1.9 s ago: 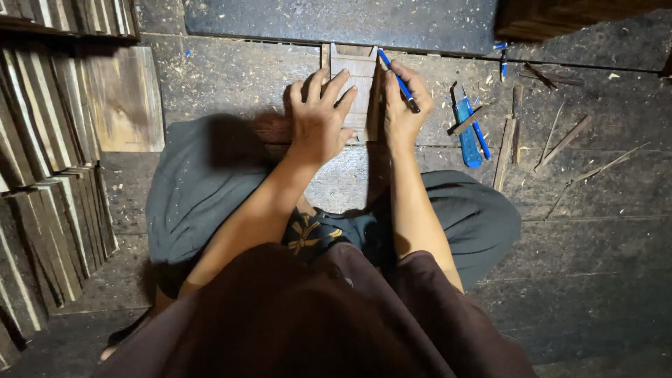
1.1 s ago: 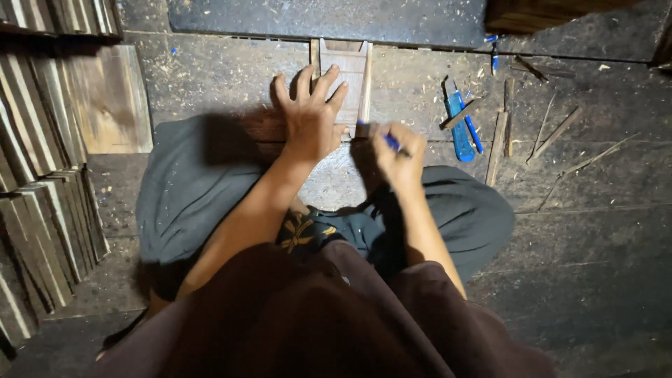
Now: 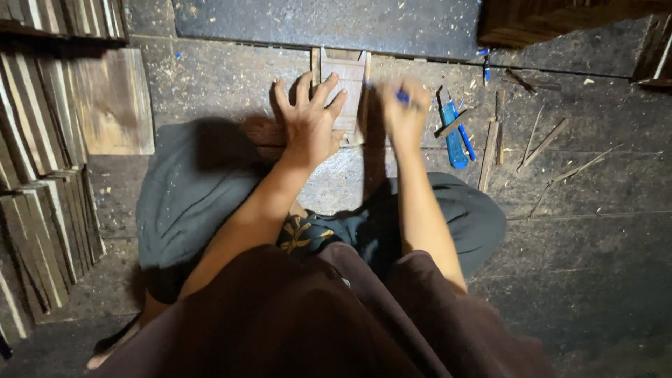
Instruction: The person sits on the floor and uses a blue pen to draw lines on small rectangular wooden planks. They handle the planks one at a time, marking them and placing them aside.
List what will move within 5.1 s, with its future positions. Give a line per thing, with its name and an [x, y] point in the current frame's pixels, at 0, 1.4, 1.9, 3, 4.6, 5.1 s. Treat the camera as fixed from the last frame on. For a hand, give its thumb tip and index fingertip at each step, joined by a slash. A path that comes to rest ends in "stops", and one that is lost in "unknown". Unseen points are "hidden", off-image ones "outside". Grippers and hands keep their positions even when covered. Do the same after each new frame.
blue pen with black end: [399, 96] [323, 88] hidden [326, 95] [391, 123] [365, 131]
thin notched template: [342, 94] [342, 94] [342, 94] [342, 94] [342, 94] [342, 80]
left hand: [342, 134]/[345, 96] [343, 84]/outside [335, 69]/outside [344, 82]/outside [337, 116]/[339, 92] [331, 95]/[336, 80]
right hand: [387, 83]/[389, 96] [319, 120]/[320, 93] [322, 110]/[324, 87] [325, 131]/[325, 99] [368, 124]/[375, 109] [343, 137]/[355, 117]

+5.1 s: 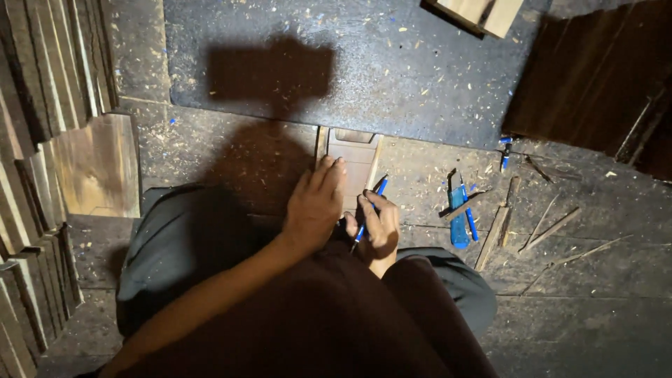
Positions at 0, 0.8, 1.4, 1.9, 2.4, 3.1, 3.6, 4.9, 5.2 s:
blue pen with black end: [369, 213] [383, 232] [374, 227] [405, 238] [370, 229] [374, 227] [423, 240] [412, 189] [390, 252]
thin notched template: [351, 173] [351, 194] [350, 196] [350, 199] [347, 198] [350, 202] [358, 217] stops
left hand: [336, 184]/[344, 170] [327, 226]/[326, 188] [327, 226]/[328, 181] [322, 213]/[320, 177] [328, 211]/[327, 171] [329, 211]/[327, 168] [341, 227]/[351, 195] [348, 219]/[352, 184] [345, 216]/[351, 183]
right hand: [345, 215]/[360, 197] [343, 238]/[370, 214] [343, 233]/[364, 210] [382, 229]/[393, 215] [341, 231]/[362, 210] [343, 230]/[363, 209] [422, 232]/[415, 218] [399, 178]/[397, 182] [378, 236]/[375, 243]

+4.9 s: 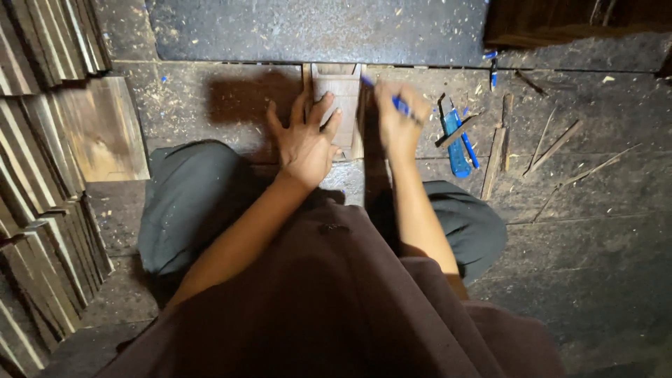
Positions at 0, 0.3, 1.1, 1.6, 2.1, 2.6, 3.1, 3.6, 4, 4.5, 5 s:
blue pen with black end: [395, 101] [383, 171] [384, 183] [331, 172] [325, 157] [319, 144] [319, 137] [411, 124] [361, 87] [361, 71] [352, 67]
left hand: [340, 150]/[340, 113] [338, 149]/[338, 113] [332, 103]/[327, 109] [342, 85]/outside [334, 67]/outside [320, 60]/outside [328, 62]/outside [340, 110]/[346, 98] [333, 126]/[335, 95] [323, 131]/[331, 103] [324, 128]/[332, 102]
right hand: [381, 93]/[379, 97] [369, 157]/[367, 163] [371, 176]/[371, 165] [324, 169]/[321, 158] [313, 124]/[314, 101] [317, 149]/[316, 125] [318, 158]/[316, 131] [396, 114]/[400, 114] [345, 83]/[350, 78] [341, 70]/[346, 70] [361, 79]/[349, 57]

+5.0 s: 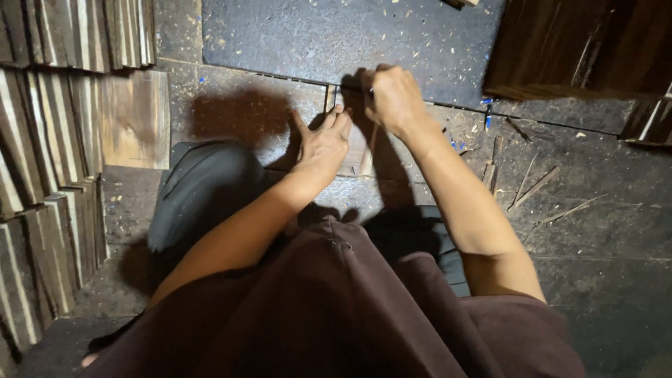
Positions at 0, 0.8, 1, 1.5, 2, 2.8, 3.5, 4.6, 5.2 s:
blue pen with black end: [369, 92] [378, 86] [375, 92] [367, 94] [357, 209] [348, 207] [350, 211] [364, 174] [388, 161]
thin notched template: [355, 131] [355, 131] [355, 131] [355, 131] [355, 131] [355, 131] [355, 131] [362, 132] [421, 142]
left hand: [335, 145]/[344, 123] [336, 134]/[352, 120] [341, 130]/[354, 117] [339, 145]/[344, 118] [347, 133]/[349, 115] [348, 129]/[348, 117] [349, 127]/[346, 112] [332, 143]/[328, 115] [340, 132]/[327, 107]
right hand: [375, 103]/[366, 83] [361, 85]/[367, 84] [358, 90]/[364, 88] [365, 99]/[368, 95] [348, 201]/[353, 198] [341, 201]/[342, 195] [339, 201]/[339, 202] [344, 164]/[377, 136] [363, 156]/[378, 143]

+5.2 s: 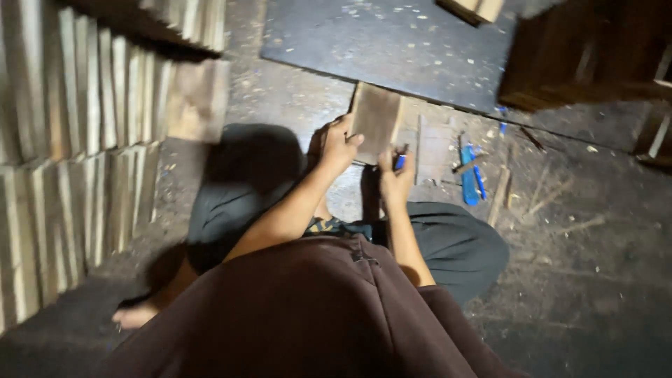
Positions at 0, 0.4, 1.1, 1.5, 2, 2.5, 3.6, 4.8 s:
blue pen with black end: [401, 161] [373, 148] [368, 160] [378, 166] [649, 140] outside [438, 185] [426, 179]
grey-brown wooden plank: [374, 124] [231, 91] [204, 96] [194, 84] [195, 106] stops
reddish wooden plank with pale edges: hidden hidden hidden hidden outside outside [392, 131] [389, 174]
left hand: [361, 133]/[351, 112] [205, 112]/[187, 86] [198, 103]/[185, 90] [226, 96]/[197, 86] [302, 145]/[292, 116] [339, 155]/[342, 128] [385, 151]/[373, 140] [374, 158]/[370, 161]
right hand: [380, 154]/[393, 145] [358, 138]/[359, 128] [353, 158]/[354, 150] [365, 162]/[366, 155] [620, 107]/outside outside [404, 171]/[408, 164] [411, 158]/[410, 160]

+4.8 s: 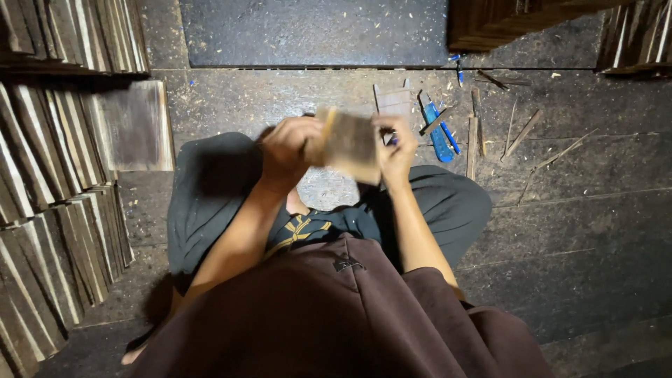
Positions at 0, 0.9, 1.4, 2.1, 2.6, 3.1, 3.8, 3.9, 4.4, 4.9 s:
blue pen with black end: [391, 140] [360, 147] [369, 145] [321, 167] [329, 154] [330, 155] [328, 152] [330, 151] [341, 154] [330, 169]
reddish wooden plank with pale edges: [348, 144] [331, 110] stops
blue utility knife: [437, 132] [437, 132] [437, 132] [437, 132] [437, 132] [437, 124] [435, 127] [435, 124] [421, 144] [379, 182]
left hand: [327, 132]/[324, 135] [326, 139]/[312, 100] [329, 153]/[323, 102] [321, 152]/[327, 151] [333, 160]/[335, 140] [334, 161]/[337, 143] [332, 157]/[335, 144] [333, 156]/[335, 141] [342, 160]/[351, 139] [332, 171]/[339, 154]
right hand: [371, 122]/[370, 125] [337, 155]/[354, 135] [356, 136]/[358, 132] [342, 189]/[326, 177] [426, 127]/[442, 118] [430, 137]/[443, 127] [425, 139]/[440, 131] [428, 140]/[439, 127] [431, 129]/[417, 136] [381, 166]/[375, 150]

